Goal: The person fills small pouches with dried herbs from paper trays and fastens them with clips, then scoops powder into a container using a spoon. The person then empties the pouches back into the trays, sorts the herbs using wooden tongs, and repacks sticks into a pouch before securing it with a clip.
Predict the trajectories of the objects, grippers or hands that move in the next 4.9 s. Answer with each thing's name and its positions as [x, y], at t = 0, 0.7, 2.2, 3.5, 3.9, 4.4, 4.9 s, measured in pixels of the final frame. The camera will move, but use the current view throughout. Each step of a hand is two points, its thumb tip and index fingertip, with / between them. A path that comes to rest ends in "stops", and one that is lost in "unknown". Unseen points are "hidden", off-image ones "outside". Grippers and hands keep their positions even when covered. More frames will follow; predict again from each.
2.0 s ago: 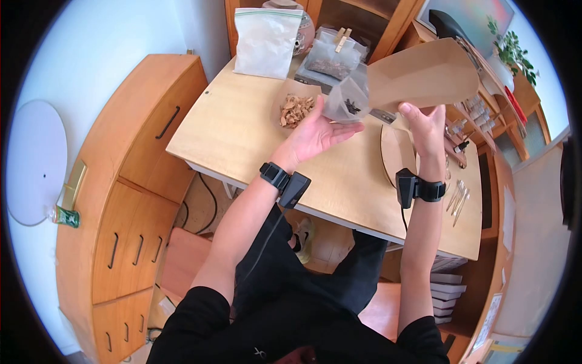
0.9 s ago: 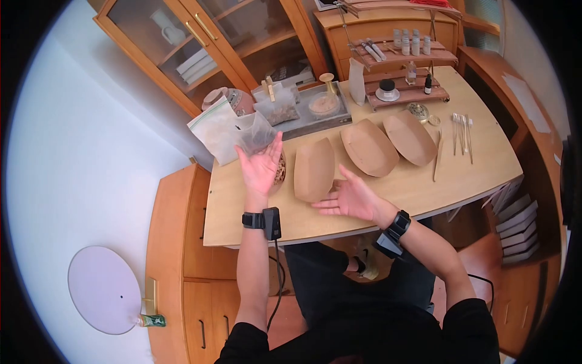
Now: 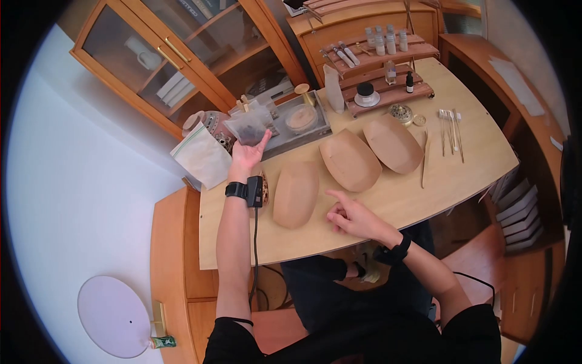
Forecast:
brown paper tray: [393, 144] [393, 144] [393, 144] [393, 144] [392, 144] [392, 131] [349, 159]
left hand: [240, 134]/[260, 129] [237, 137]/[260, 134] [250, 143]/[241, 131] [240, 175]/[246, 160] [238, 178]/[243, 162] stops
right hand: [332, 217]/[328, 194] [331, 217]/[327, 195] [312, 216]/[316, 204] [325, 207]/[323, 194] [408, 134]/[416, 127] [406, 127]/[412, 127] [361, 147]/[376, 144]

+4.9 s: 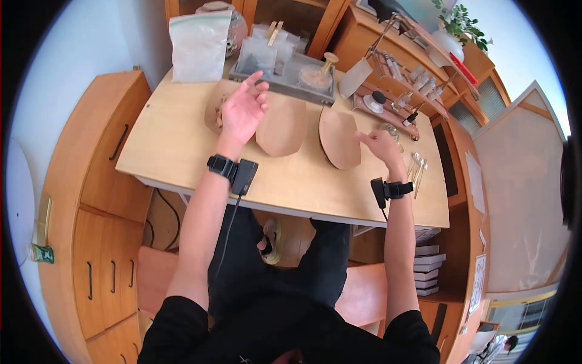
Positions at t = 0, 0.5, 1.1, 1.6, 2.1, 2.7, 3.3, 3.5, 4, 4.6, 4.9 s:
brown paper tray: [282, 126] [282, 126] [276, 125] [271, 124] [246, 113] hidden hidden hidden hidden hidden hidden
brown paper tray: [340, 138] [341, 127] [283, 126] [270, 115] [240, 106] stops
left hand: [242, 85]/[261, 72] [239, 85]/[257, 72] [226, 82]/[245, 69] [222, 83]/[236, 73] [166, 97]/[171, 82] [281, 86]/[306, 72] [312, 100]/[330, 92] [312, 99]/[328, 91] [306, 96]/[324, 89] stops
right hand: [358, 136]/[367, 142] [359, 132]/[359, 139] [306, 124]/[310, 134] [290, 114]/[295, 117] [265, 107]/[266, 109] [377, 155]/[381, 156] [398, 187]/[400, 184] [398, 187]/[399, 183] [396, 187]/[398, 183] stops

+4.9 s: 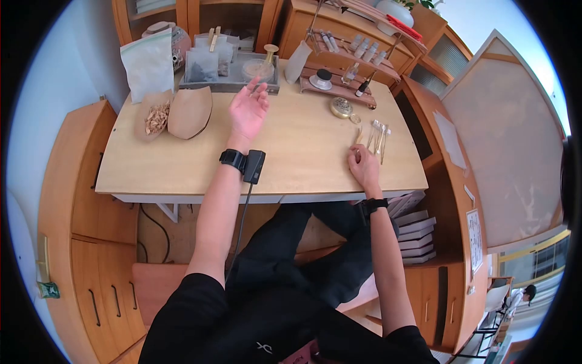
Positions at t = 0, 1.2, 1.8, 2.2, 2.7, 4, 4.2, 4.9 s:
glass bowl of powder: [257, 70] [262, 70] [263, 66] [280, 62] [321, 99] [320, 105] stops
perforated brass burner lid: [342, 106] [342, 106] [342, 106] [342, 106] [342, 106] [342, 106] [342, 105] [343, 129]
left hand: [243, 88]/[258, 78] [267, 79]/[247, 52] [268, 77]/[251, 48] [284, 74]/[266, 43] [322, 112]/[313, 79] [276, 84]/[285, 83] [281, 84]/[291, 84] [289, 86]/[298, 92]
right hand: [352, 154]/[353, 150] [355, 153]/[357, 151] [355, 152]/[358, 151] [354, 153]/[356, 151] [353, 153]/[355, 150] [345, 103]/[348, 101] [345, 103]/[348, 101] [347, 127]/[350, 126]

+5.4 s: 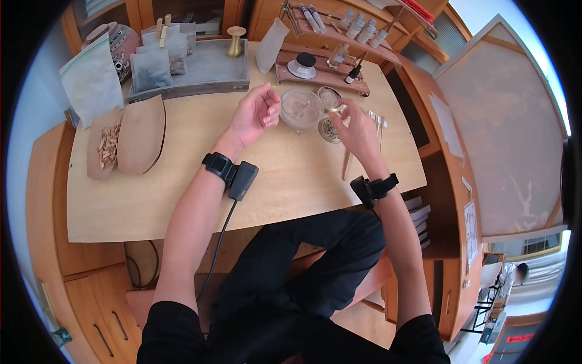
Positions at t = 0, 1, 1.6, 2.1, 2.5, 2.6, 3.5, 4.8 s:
long thin brass spoon: [372, 135] [372, 135] [372, 135] [376, 125] [377, 119] [374, 101] [328, 106] [341, 108]
left hand: [266, 84]/[275, 101] [262, 82]/[276, 91] stops
right hand: [329, 119]/[341, 103] [374, 118]/[378, 109] [386, 138]/[387, 139] [367, 139]/[371, 142] [374, 131]/[378, 135] [374, 122]/[377, 126] [340, 106]/[346, 107] [350, 108]/[355, 111]

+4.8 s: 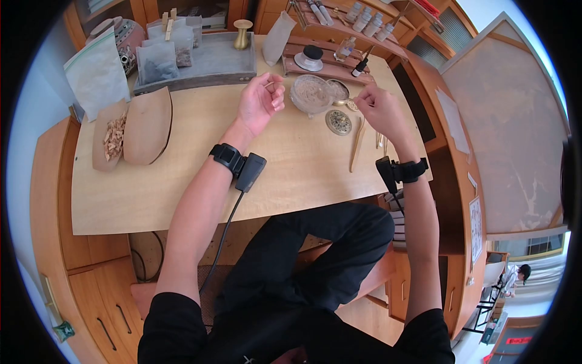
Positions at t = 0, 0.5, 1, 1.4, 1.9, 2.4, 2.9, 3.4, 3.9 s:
long thin brass spoon: [348, 100] [334, 97] [347, 95] [337, 97] [345, 102] [336, 100] [340, 97] [341, 84] [336, 82]
right hand: [357, 100]/[362, 103] [344, 100]/[348, 101] [354, 95]/[359, 97] [349, 99]/[353, 102] [353, 100]/[357, 102] [347, 100]/[351, 102] [353, 96]/[356, 96] [358, 74]/[353, 78] [358, 71]/[352, 74]

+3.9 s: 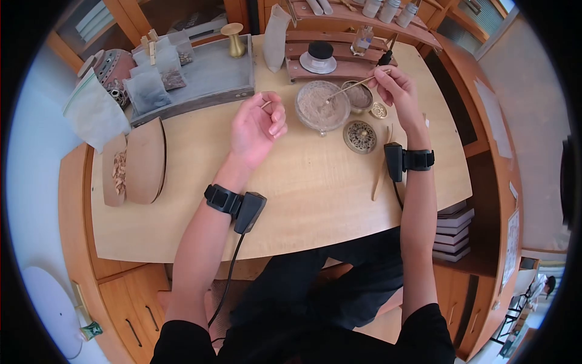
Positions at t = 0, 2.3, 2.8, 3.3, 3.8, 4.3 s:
long thin brass spoon: [352, 86] [389, 77] [384, 83] [383, 85] [391, 80] [355, 88]
right hand: [378, 71]/[371, 75] [424, 74]/[413, 71] [411, 75]/[403, 77] [402, 76]/[394, 79] [417, 74]/[407, 73] [376, 80]/[366, 81]

